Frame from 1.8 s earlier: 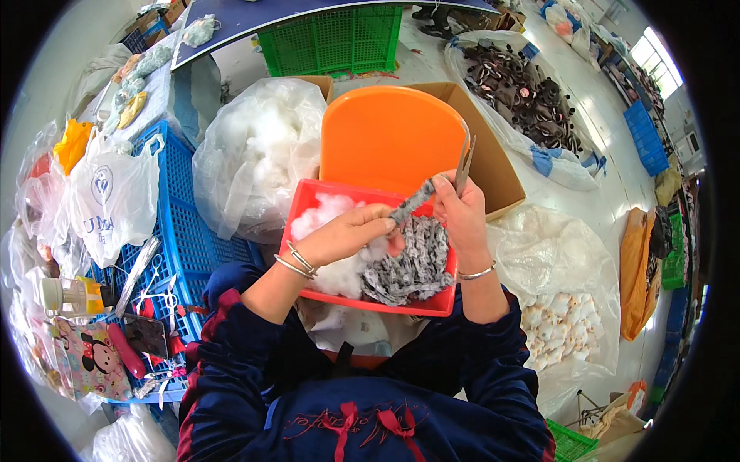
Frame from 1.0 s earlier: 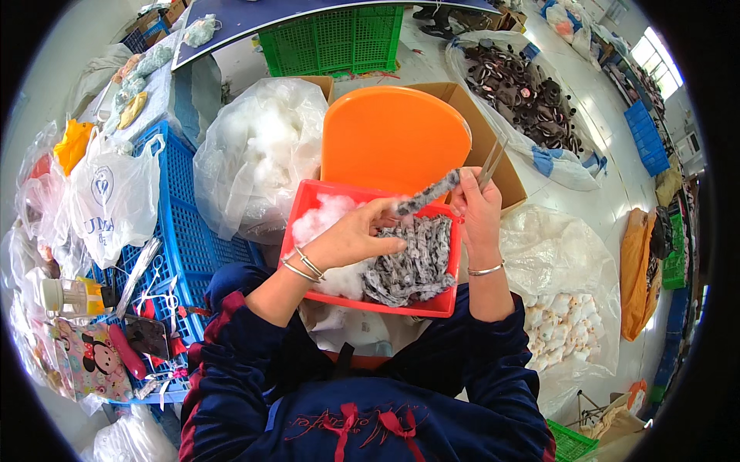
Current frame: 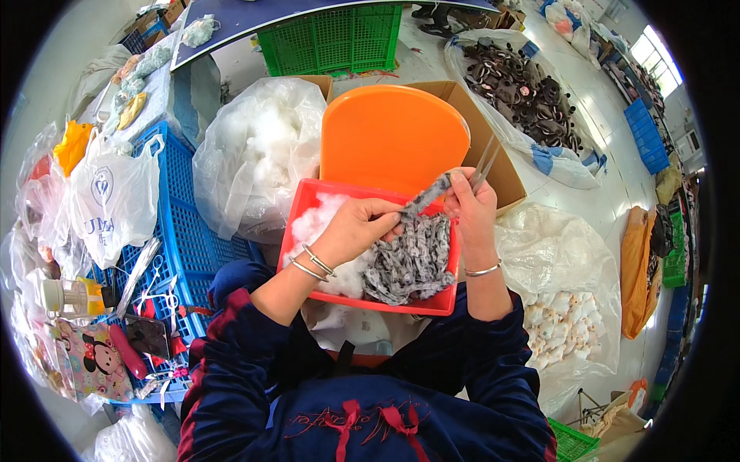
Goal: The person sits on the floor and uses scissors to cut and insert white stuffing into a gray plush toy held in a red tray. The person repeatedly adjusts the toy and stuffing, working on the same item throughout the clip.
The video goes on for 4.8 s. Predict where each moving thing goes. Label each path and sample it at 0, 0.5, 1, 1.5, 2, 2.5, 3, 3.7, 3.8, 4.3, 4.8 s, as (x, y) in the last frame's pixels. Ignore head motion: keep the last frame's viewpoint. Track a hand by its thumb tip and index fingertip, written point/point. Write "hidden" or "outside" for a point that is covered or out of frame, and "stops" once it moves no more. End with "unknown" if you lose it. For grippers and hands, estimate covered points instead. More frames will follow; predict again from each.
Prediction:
metal tweezers: (484, 165) (551, 157) (419, 218) (406, 212) (410, 205) (413, 205) (426, 171) (408, 184) (399, 182) (396, 202) (395, 202)
gray spotted plush tail: hidden hidden hidden hidden hidden (399, 231) (400, 185) (349, 191) (345, 188) (334, 166) (332, 165)
left hand: (398, 217)/(405, 219) (385, 207)/(385, 197) (366, 199)/(359, 207) (368, 225)/(367, 215) (383, 238)/(388, 209) (389, 240)/(389, 230) (376, 205)/(381, 205) (382, 200)/(383, 203) (378, 195)/(378, 201) (368, 190)/(369, 201) (366, 190)/(365, 205)
right hand: (455, 174)/(450, 176) (535, 156)/(532, 152) (414, 228)/(425, 227) (412, 234)/(419, 232) (416, 230)/(412, 229) (411, 230)/(407, 229) (418, 195)/(408, 195) (398, 207)/(396, 210) (405, 204)/(402, 209) (414, 216)/(413, 212) (413, 216)/(414, 213)

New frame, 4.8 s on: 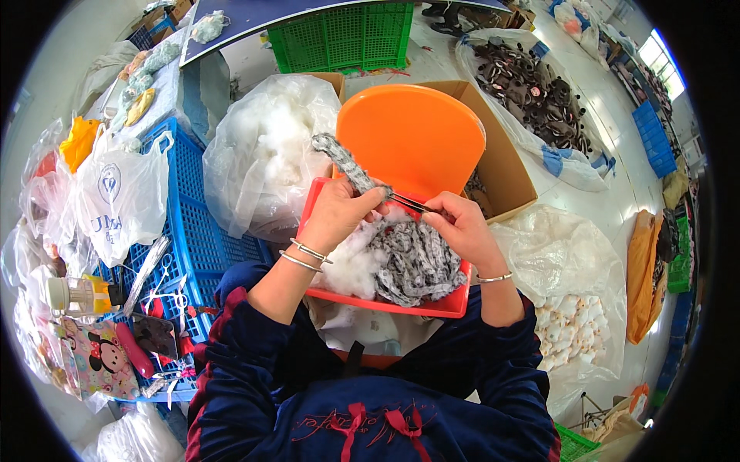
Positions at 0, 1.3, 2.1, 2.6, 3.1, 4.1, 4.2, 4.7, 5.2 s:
metal tweezers: (410, 203) (416, 207) (410, 214) (397, 200) (396, 200) (394, 198) (393, 198) (396, 201) (421, 185)
gray spotted plush tail: (348, 165) (360, 164) (368, 170) (357, 164) (358, 152) (367, 142) (366, 142) (359, 153) (294, 134)
left hand: (383, 191)/(381, 205) (387, 200)/(380, 209) (394, 202)/(386, 217) (375, 175)/(388, 188) (380, 177)/(391, 187) (375, 175)/(388, 182) (372, 173)/(386, 179) (386, 182)/(392, 189) (323, 140)/(332, 142)
right hand: (428, 218)/(430, 215) (435, 218)/(438, 217) (419, 225)/(421, 226) (407, 216)/(410, 215) (401, 214)/(401, 218) (401, 214)/(402, 216) (401, 214)/(403, 216) (399, 209)/(399, 212) (428, 200)/(431, 200)

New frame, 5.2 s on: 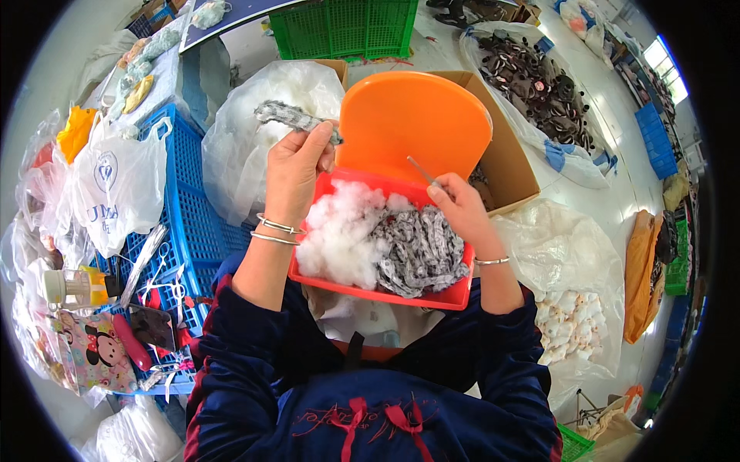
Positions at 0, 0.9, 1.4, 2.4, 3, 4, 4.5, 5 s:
metal tweezers: (425, 174) (407, 188) (395, 193) (393, 201) (418, 190) (421, 195) (420, 196) hidden
gray spotted plush tail: (297, 119) (308, 119) (308, 118) (351, 143) (354, 145) (371, 156) (375, 166) (385, 175)
tuft of white stuffing: hidden hidden hidden (370, 205) (396, 193) (407, 202) stops
left hand: (327, 125)/(337, 127) (336, 132)/(345, 133) (337, 132)/(346, 135) (363, 148)/(381, 157) (378, 157)/(379, 183) (398, 177)/(393, 196) (401, 182)/(402, 193) (399, 183)/(399, 196)
right hand: (432, 190)/(435, 190) (416, 197)/(423, 197) (403, 200)/(408, 199) (405, 216)/(408, 209) (431, 201)/(437, 201) (415, 203)/(415, 203) (415, 202)/(419, 207) (413, 203)/(420, 207)

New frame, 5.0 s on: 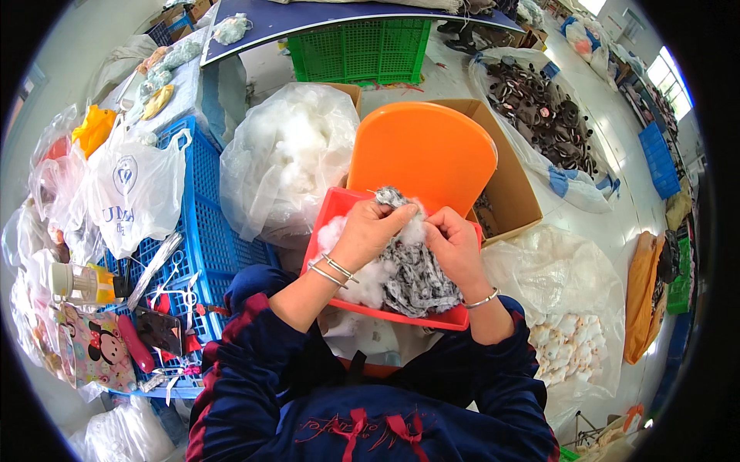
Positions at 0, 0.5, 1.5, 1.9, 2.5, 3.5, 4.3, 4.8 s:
metal tweezers: hidden hidden (434, 200) (480, 176) (524, 169) (553, 186) (485, 202) (431, 215)
gray spotted plush tail: (395, 200) (395, 204) (417, 224) (433, 215) (481, 193) (529, 176) hidden hidden
left hand: (409, 208)/(407, 220) (410, 210)/(413, 218) (420, 234)/(414, 249) (418, 239)/(408, 258) (424, 249)/(417, 260) (405, 208)/(409, 210) (386, 191)/(392, 194) (412, 235)/(410, 225)
right hand: (421, 227)/(427, 231) (418, 228)/(420, 232) (424, 222)/(421, 224) (454, 200)/(450, 203) (496, 182)/(492, 190) (547, 180)/(546, 176) (424, 247)/(432, 245) (431, 247)/(426, 239)

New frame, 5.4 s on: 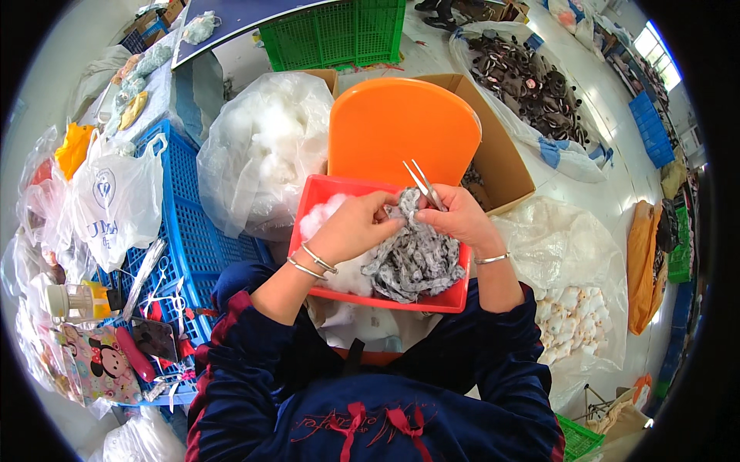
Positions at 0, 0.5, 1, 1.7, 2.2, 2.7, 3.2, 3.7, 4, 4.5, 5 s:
metal tweezers: (423, 185) (433, 166) (425, 173) (400, 193) (400, 193) (403, 195) (402, 197) (399, 199) (400, 203) (390, 190) (400, 188)
gray spotted plush tail: (407, 206) (402, 172) (398, 184) (352, 152) (350, 152) (356, 156) (356, 155) (357, 171) (363, 169) (358, 148) (359, 138)
left hand: (398, 226)/(396, 209) (381, 205)/(400, 186) (387, 194)/(392, 198) (368, 173)/(374, 179) (364, 171)/(372, 175) (366, 175)/(374, 174) (367, 186)/(374, 186) (372, 185)/(368, 198) (379, 191)/(375, 203) (365, 171)/(365, 189) (385, 175)/(390, 178)
right hand: (419, 218)/(421, 211) (427, 182)/(418, 197) (413, 201)/(406, 200) (414, 202)/(414, 206) (417, 206)/(418, 205) (421, 205)/(422, 207) (424, 207)/(424, 208) (421, 210)/(423, 211) (417, 211)/(420, 214) (407, 201)/(408, 206) (408, 196)/(407, 204)

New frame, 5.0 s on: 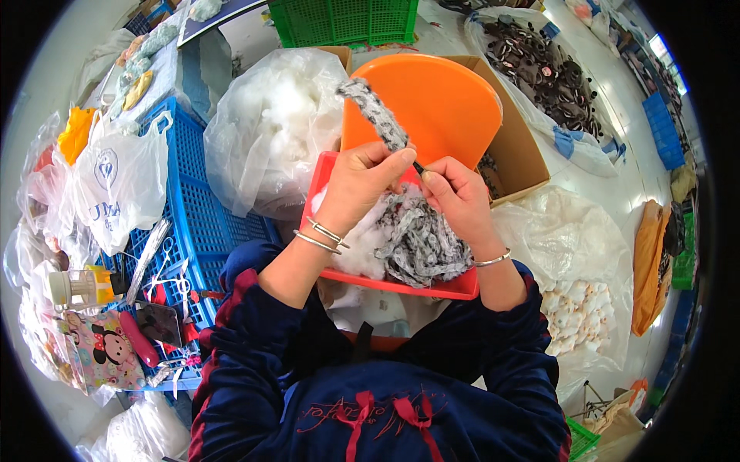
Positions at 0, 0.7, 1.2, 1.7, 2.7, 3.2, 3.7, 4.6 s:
metal tweezers: (419, 169) (406, 161) (397, 174) (390, 184) (365, 170) (404, 144) (467, 135) (431, 164)
gray spotted plush tail: (377, 114) (311, 103) (303, 103) (305, 101) (307, 97) (319, 100) (407, 207) (356, 128)
tuft of white stuffing: hidden hidden hidden hidden hidden (388, 178) (441, 172) (405, 155)
left hand: (404, 154)/(409, 158) (351, 119)/(350, 135) (336, 116)/(336, 129) (338, 115)/(340, 129) (344, 109)/(347, 127) (353, 118)/(351, 135) (394, 241)/(383, 241) (379, 149)/(373, 164)
right hand: (427, 178)/(425, 185) (427, 178)/(424, 181) (447, 200)/(454, 195) (400, 192)/(407, 187) (363, 180)/(370, 169) (398, 173)/(405, 176) (445, 160)/(445, 163) (448, 178)/(450, 169)

